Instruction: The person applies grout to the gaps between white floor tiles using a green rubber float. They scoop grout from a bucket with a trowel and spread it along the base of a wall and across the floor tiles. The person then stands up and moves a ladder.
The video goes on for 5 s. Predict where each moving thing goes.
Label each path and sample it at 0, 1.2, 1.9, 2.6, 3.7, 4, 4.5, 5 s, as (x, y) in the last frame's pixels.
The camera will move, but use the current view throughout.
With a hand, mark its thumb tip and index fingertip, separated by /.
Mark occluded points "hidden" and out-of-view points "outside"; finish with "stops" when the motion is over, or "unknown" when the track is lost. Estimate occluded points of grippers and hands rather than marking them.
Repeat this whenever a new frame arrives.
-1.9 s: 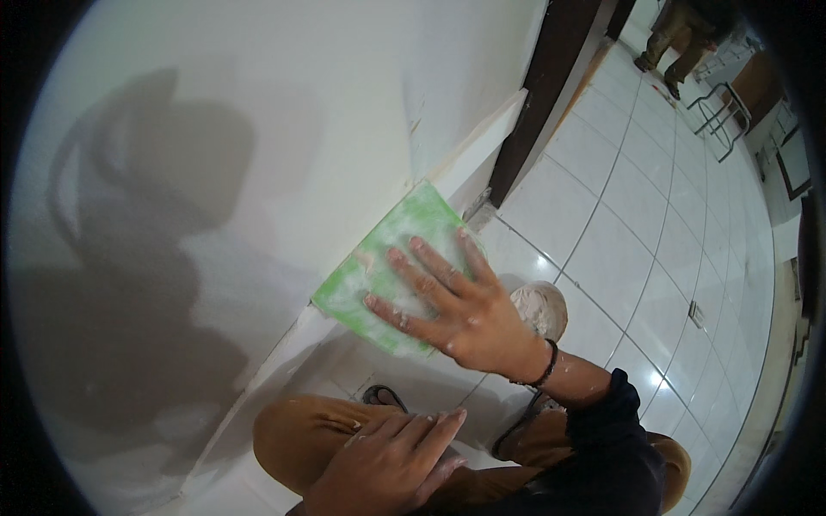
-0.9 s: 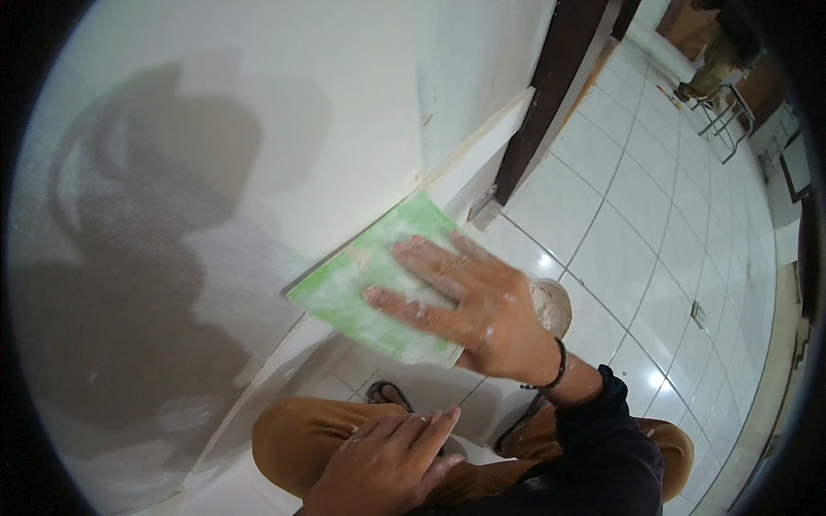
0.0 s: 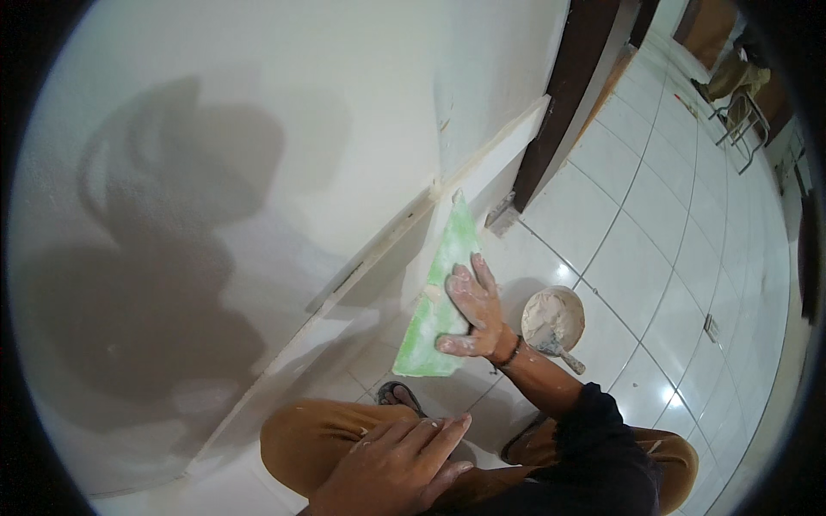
green plastic scraper: (441, 294) (555, 224) (438, 234) (430, 253) (565, 175) (552, 126) (548, 117) (542, 174)
left hand: (459, 467)/(459, 420) (467, 457)/(476, 403) (460, 450)/(466, 401) (456, 443)/(460, 391) (460, 456)/(465, 405) (460, 453)/(473, 403) (452, 460)/(463, 405) (450, 460)/(468, 407)
right hand: (419, 340)/(415, 341) (574, 256)/(577, 228) (462, 272)/(422, 262) (447, 295)/(408, 279) (588, 218)/(568, 167) (592, 165)/(563, 121) (576, 143)/(563, 120) (533, 198)/(525, 169)

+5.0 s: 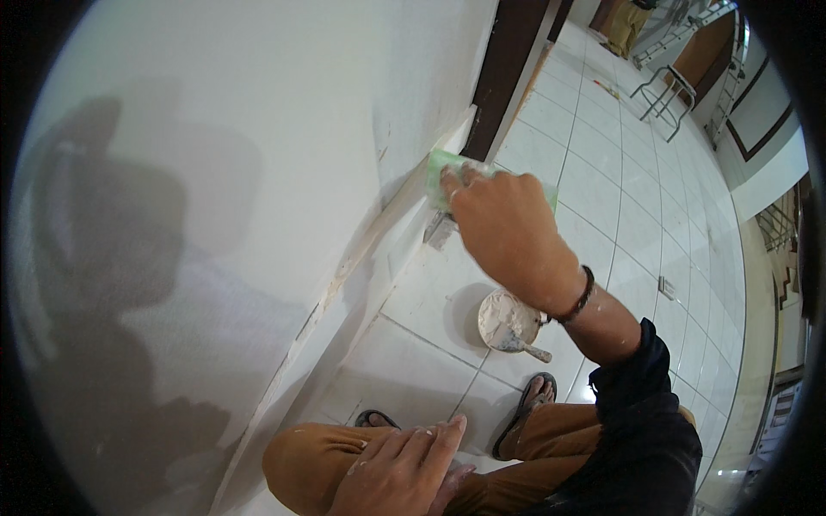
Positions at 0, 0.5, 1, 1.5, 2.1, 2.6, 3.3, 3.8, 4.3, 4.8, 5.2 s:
green plastic scraper: (484, 183) (427, 313) (380, 359) (364, 296) (406, 312) (454, 261) (434, 306) (421, 279) (454, 275) (436, 243) (403, 337)
left hand: (457, 474)/(459, 420) (488, 513)/(485, 466) outside/(480, 479) (474, 481)/(461, 444) (468, 471)/(459, 429) (470, 474)/(462, 434) (469, 501)/(455, 463) (478, 481)/(467, 445) (478, 477)/(470, 442) (474, 476)/(461, 431) (472, 501)/(458, 465)
right hand: (478, 208)/(466, 181) (382, 356)/(364, 303) (406, 418)/(354, 392) (370, 342)/(338, 350) (426, 353)/(387, 347) (451, 297)/(417, 251) (446, 348)/(390, 315) (421, 324)/(386, 302) (463, 315)/(422, 269) (461, 277)/(427, 227) (365, 371)/(343, 322)

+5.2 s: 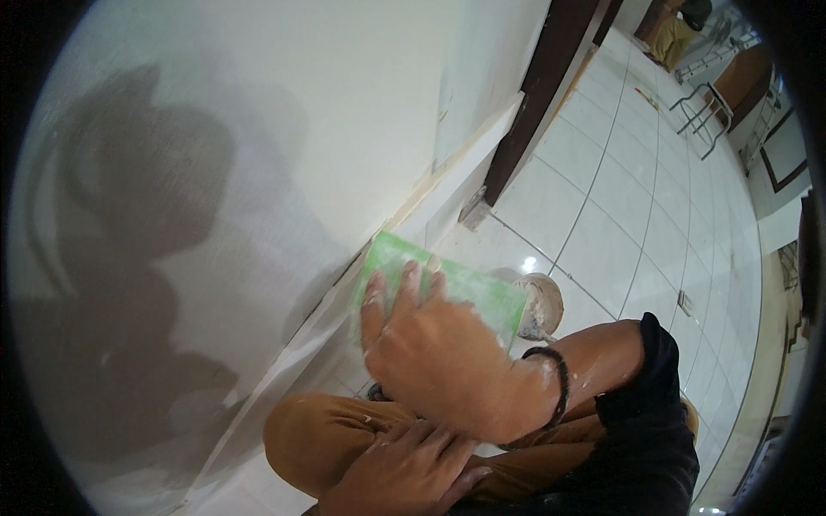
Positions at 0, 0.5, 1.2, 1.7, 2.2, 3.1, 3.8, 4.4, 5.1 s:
green plastic scraper: (436, 297) (449, 280) (412, 347) (530, 225) (524, 155) (474, 263) (502, 218) (510, 153) (505, 147)
left hand: (481, 475)/(472, 435) (487, 489)/(473, 451) (483, 499)/(474, 462) (489, 473)/(485, 437) (483, 452)/(479, 416) (488, 443)/(485, 401) (478, 441)/(468, 397) (472, 437)/(462, 395) (474, 431)/(469, 391)
right hand: (394, 327)/(380, 276) (432, 314)/(423, 260) (349, 359)/(350, 313) (546, 227)/(538, 211) (529, 167)/(533, 151) (485, 289)/(490, 268) (505, 246)/(502, 227) (518, 186)/(504, 162) (524, 179)/(505, 152)

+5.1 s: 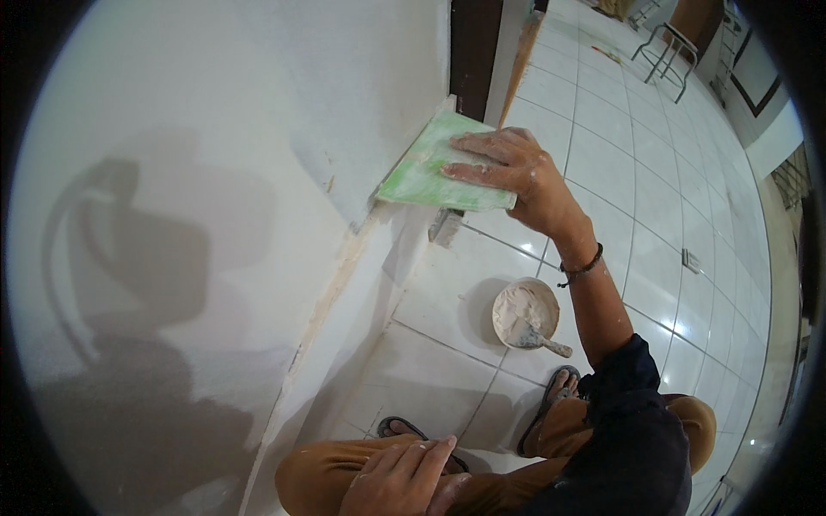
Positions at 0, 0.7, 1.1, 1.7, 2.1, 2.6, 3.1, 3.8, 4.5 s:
green plastic scraper: (445, 165) (375, 291) (335, 397) (428, 255) (460, 244) (407, 340) (365, 334) (372, 273) (446, 256)
left hand: (460, 479)/(448, 444) (453, 484)/(440, 449) (448, 494)/(434, 459) (457, 490)/(439, 452) (463, 485)/(450, 445) (460, 482)/(444, 442) (457, 482)/(444, 442) (454, 480)/(440, 441) (457, 482)/(447, 442)
right hand: (477, 193)/(444, 174) (431, 316)/(367, 312) (378, 438)/(326, 424) (453, 344)/(434, 288) (495, 265)/(495, 234) (408, 376)/(396, 311) (379, 359)/(354, 362) (377, 306)/(356, 303) (436, 297)/(444, 263)

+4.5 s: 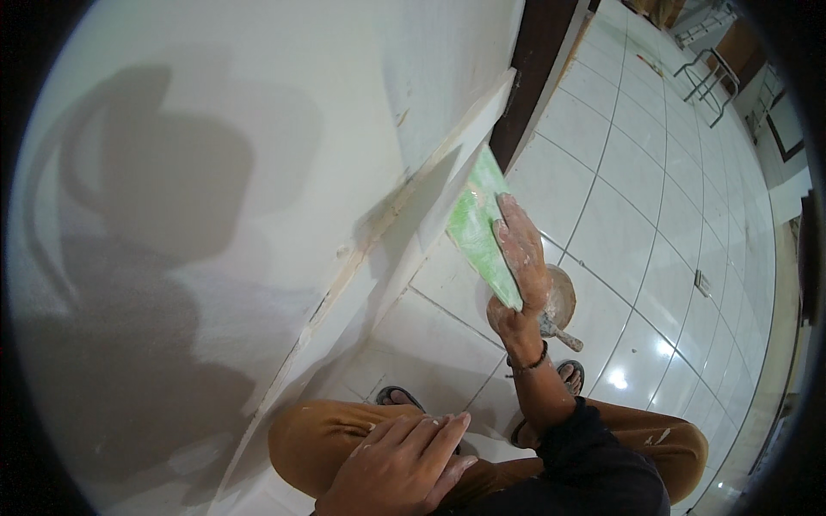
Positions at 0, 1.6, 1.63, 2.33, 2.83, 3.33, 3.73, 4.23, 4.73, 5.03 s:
green plastic scraper: (485, 226) (412, 264) (412, 265) (469, 277) (453, 247) (439, 250) (401, 305) (357, 388) (391, 334) (410, 287)
left hand: (467, 463)/(463, 419) (462, 462)/(457, 415) (460, 461)/(456, 415) (456, 468)/(447, 423) (464, 467)/(460, 420) (463, 465)/(457, 419) (464, 469)/(457, 423) (476, 496)/(466, 454) (470, 493)/(462, 451) (474, 488)/(460, 445)
right hand: (467, 267)/(485, 231) (449, 308)/(398, 278) (450, 308)/(398, 278) (493, 312)/(450, 286) (483, 283)/(443, 261) (471, 284)/(430, 262) (446, 342)/(392, 321) (395, 437)/(339, 410) (438, 369)/(377, 341) (437, 334)/(392, 301)

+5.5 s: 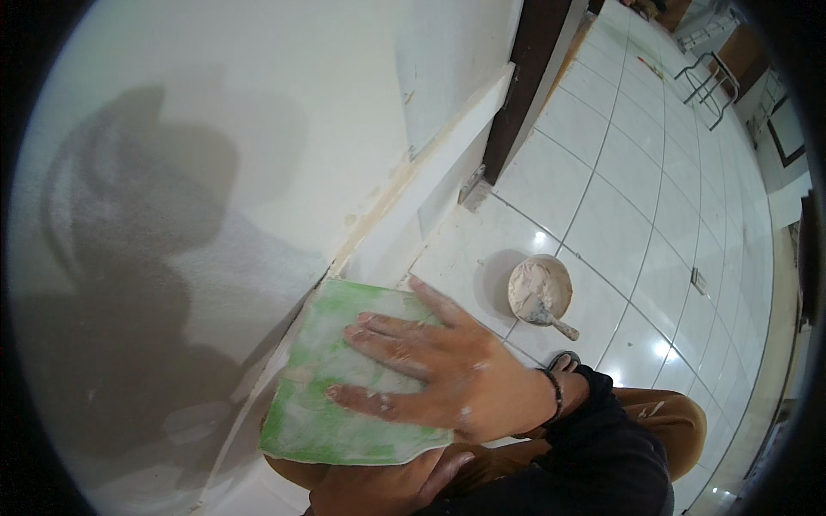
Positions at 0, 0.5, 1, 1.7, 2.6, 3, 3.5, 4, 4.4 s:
green plastic scraper: (359, 374) (361, 347) (522, 201) (423, 252) (576, 293) (564, 279) (552, 272) (560, 283) (521, 275)
left hand: (459, 458)/(449, 420) (466, 464)/(449, 423) (462, 449)/(459, 406) (461, 436)/(461, 393) (500, 406)/(492, 368) (477, 404)/(458, 361) (415, 389)/(395, 365) (554, 314)/(543, 302) (509, 281)/(502, 278)
right hand: (399, 420)/(340, 395) (404, 399)/(348, 365) (547, 223)/(543, 189) (438, 283)/(424, 236) (606, 291)/(603, 286) (587, 286)/(583, 275) (558, 279)/(560, 266) (571, 294)/(568, 284) (537, 322)/(549, 300)

